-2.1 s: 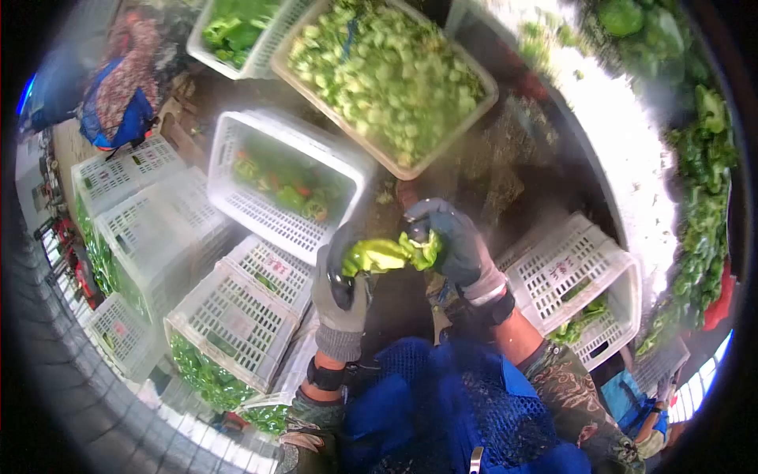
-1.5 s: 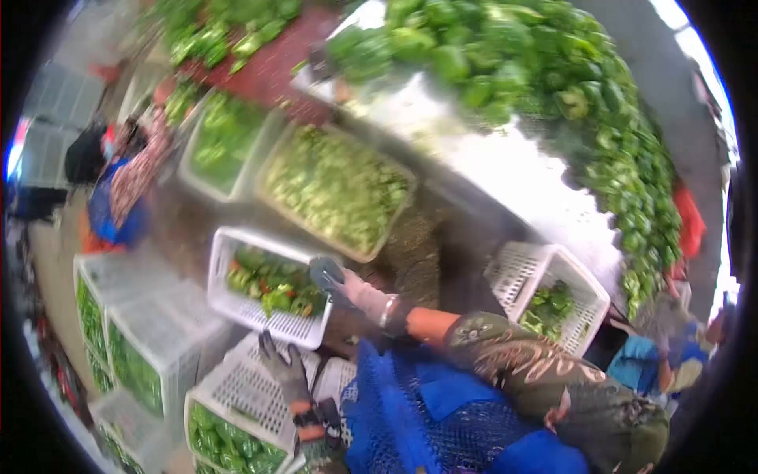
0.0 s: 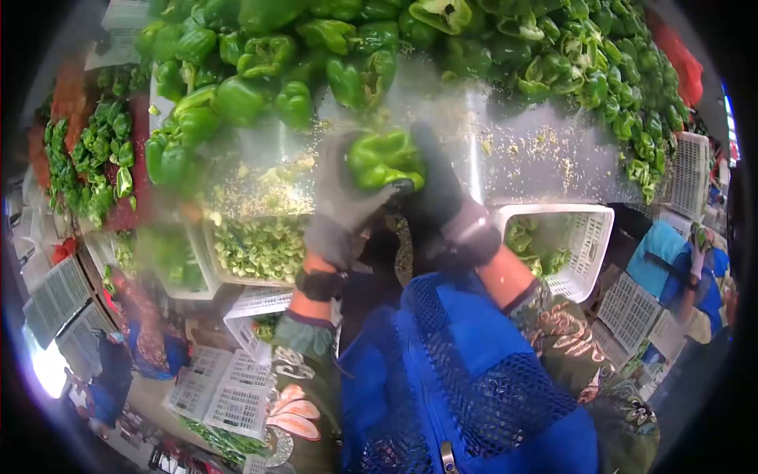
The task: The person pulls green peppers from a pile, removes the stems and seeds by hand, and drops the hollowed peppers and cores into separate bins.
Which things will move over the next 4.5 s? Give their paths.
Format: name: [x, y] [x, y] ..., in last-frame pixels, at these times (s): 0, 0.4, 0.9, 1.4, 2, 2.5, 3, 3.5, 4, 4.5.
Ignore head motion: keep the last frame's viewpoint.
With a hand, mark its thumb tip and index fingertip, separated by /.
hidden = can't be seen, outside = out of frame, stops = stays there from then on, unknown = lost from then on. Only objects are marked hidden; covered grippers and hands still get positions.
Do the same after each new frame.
green bell pepper: [385, 160] [351, 177] [365, 126] [397, 121] [341, 115] [462, 124] [462, 124] [462, 124] [461, 128] [483, 111]
small green pepper piece: hidden hidden hidden hidden [457, 144] [453, 156] [489, 145] hidden hidden hidden
left hand: [395, 183]/[359, 132] [350, 268]/[302, 215] [383, 101]/[388, 102] [447, 96]/[436, 76] [341, 81]/[372, 73] [447, 168]/[457, 160] [502, 162]/[479, 125] [455, 114]/[447, 107] [481, 131]/[481, 109] [506, 171]/[459, 122]
right hand: [418, 131]/[375, 143] [400, 232]/[329, 227] [466, 161]/[444, 120] [540, 146]/[506, 102] [449, 155]/[466, 122] [465, 191]/[473, 154] [479, 198]/[476, 195] [496, 159]/[501, 152] [496, 153]/[493, 136] [481, 181]/[474, 152]

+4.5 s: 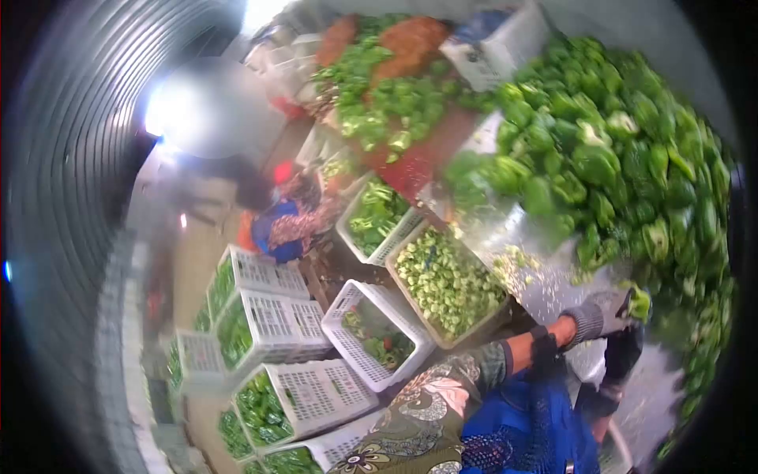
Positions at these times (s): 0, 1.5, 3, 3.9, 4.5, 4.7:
green bell pepper: [637, 303] [573, 298] [463, 260] [500, 258] [514, 246] [506, 249]
left hand: [631, 321]/[628, 289] [552, 336]/[563, 312] [357, 308]/[338, 302] [265, 396]/[282, 374] outside outside
right hand: [613, 332]/[621, 316] [542, 335]/[560, 309] [441, 256]/[433, 250] [498, 245]/[469, 253] [490, 279]/[494, 229] [505, 257]/[491, 240]

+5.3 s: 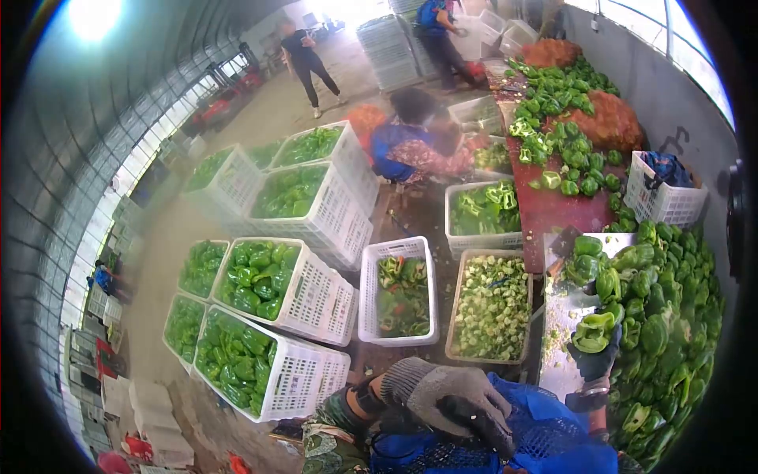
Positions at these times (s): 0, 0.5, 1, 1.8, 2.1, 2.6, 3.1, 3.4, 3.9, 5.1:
green bell pepper: [595, 332] [545, 339] [548, 339] [579, 318] [571, 330] [582, 406] hidden hidden hidden hidden
green bell pepper: [604, 349] [604, 349] [604, 349] [604, 349] [604, 349] [604, 349] [604, 349] [600, 351] [590, 356] hidden
left hand: [467, 440]/[508, 441] [532, 349]/[537, 323] [538, 347]/[541, 336] [568, 339]/[569, 321] [560, 342]/[558, 333] [492, 299]/[495, 295] [521, 309]/[519, 310] [504, 343]/[500, 345] [580, 347]/[576, 328] [625, 331]/[624, 313]
right hand: [613, 333]/[598, 319] [568, 335]/[548, 314] [570, 337]/[548, 319] [601, 325]/[589, 306] [596, 326]/[576, 313] [581, 401]/[587, 397] outside [615, 346]/[625, 347] [603, 363]/[605, 356] [614, 345]/[617, 326]

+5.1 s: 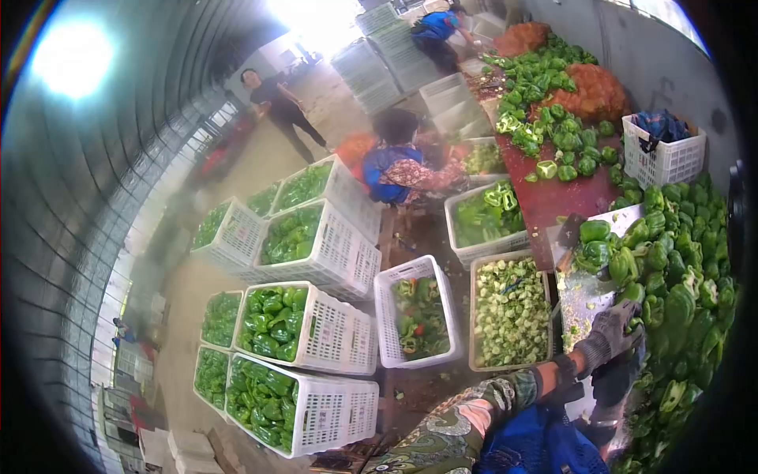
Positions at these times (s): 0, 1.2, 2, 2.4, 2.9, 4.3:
green bell pepper: hidden [603, 350] [610, 349] [583, 332] [590, 366] [597, 407]
left hand: [636, 328]/[633, 307] [613, 339]/[615, 322] [472, 443]/[492, 453] [481, 448]/[519, 443] [572, 375]/[594, 333] [592, 388]/[606, 367]
right hand: [623, 348]/[627, 324] [591, 365]/[601, 349] [615, 362]/[605, 345] [580, 351]/[576, 336] [587, 384]/[602, 344] [618, 392]/[624, 368]

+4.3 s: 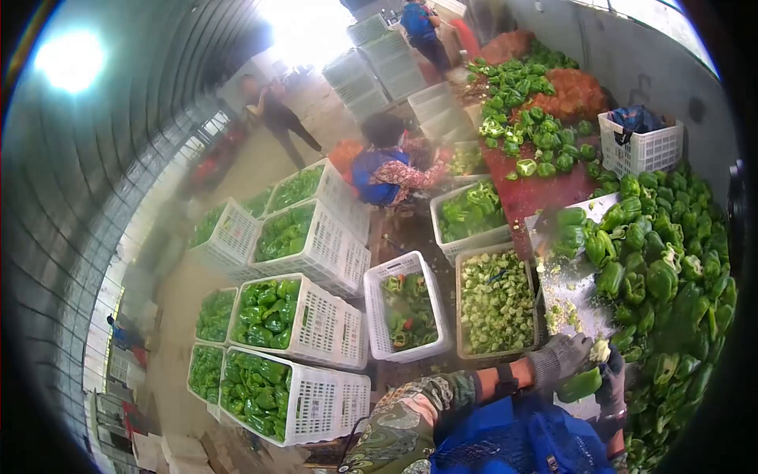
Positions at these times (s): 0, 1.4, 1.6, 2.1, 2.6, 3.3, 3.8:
green bell pepper: [580, 383] [587, 356] [580, 351] [553, 343] [558, 349] [577, 338] [581, 332]
left hand: [573, 363]/[586, 341] [593, 343]/[594, 319] [578, 330]/[588, 303] [553, 307]/[550, 294] [495, 293]/[490, 273] [562, 352]/[571, 308] [558, 356]/[571, 318]
right hand: [601, 366]/[605, 344] [594, 336]/[589, 326] [586, 335]/[582, 325] [565, 328]/[563, 318] [588, 342]/[573, 335] [584, 335]/[582, 318] [581, 335]/[569, 318]

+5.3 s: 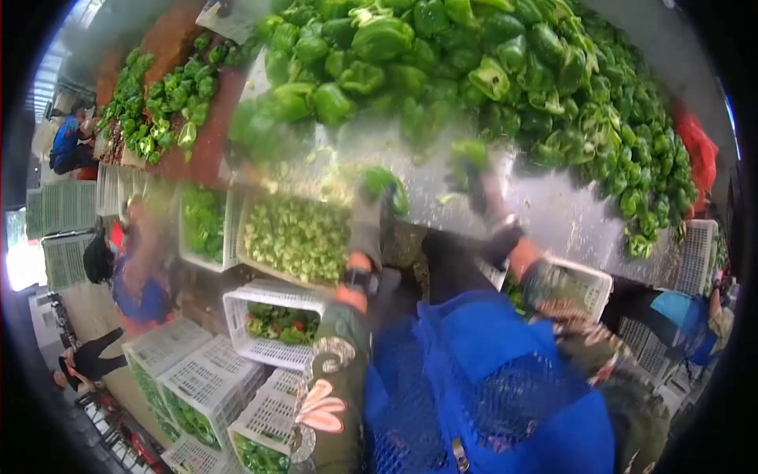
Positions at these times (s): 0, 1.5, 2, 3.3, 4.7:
split green bell pepper: [423, 121] [446, 140] [496, 145] [329, 257] [436, 153]
left hand: [388, 185]/[375, 185] [408, 132]/[417, 130] [474, 160]/[454, 134] [330, 243]/[316, 230] [424, 172]/[417, 143]
right hand: [460, 158]/[459, 145] [478, 119]/[462, 123] [512, 140]/[498, 131] [337, 222]/[311, 224] [444, 171]/[455, 122]

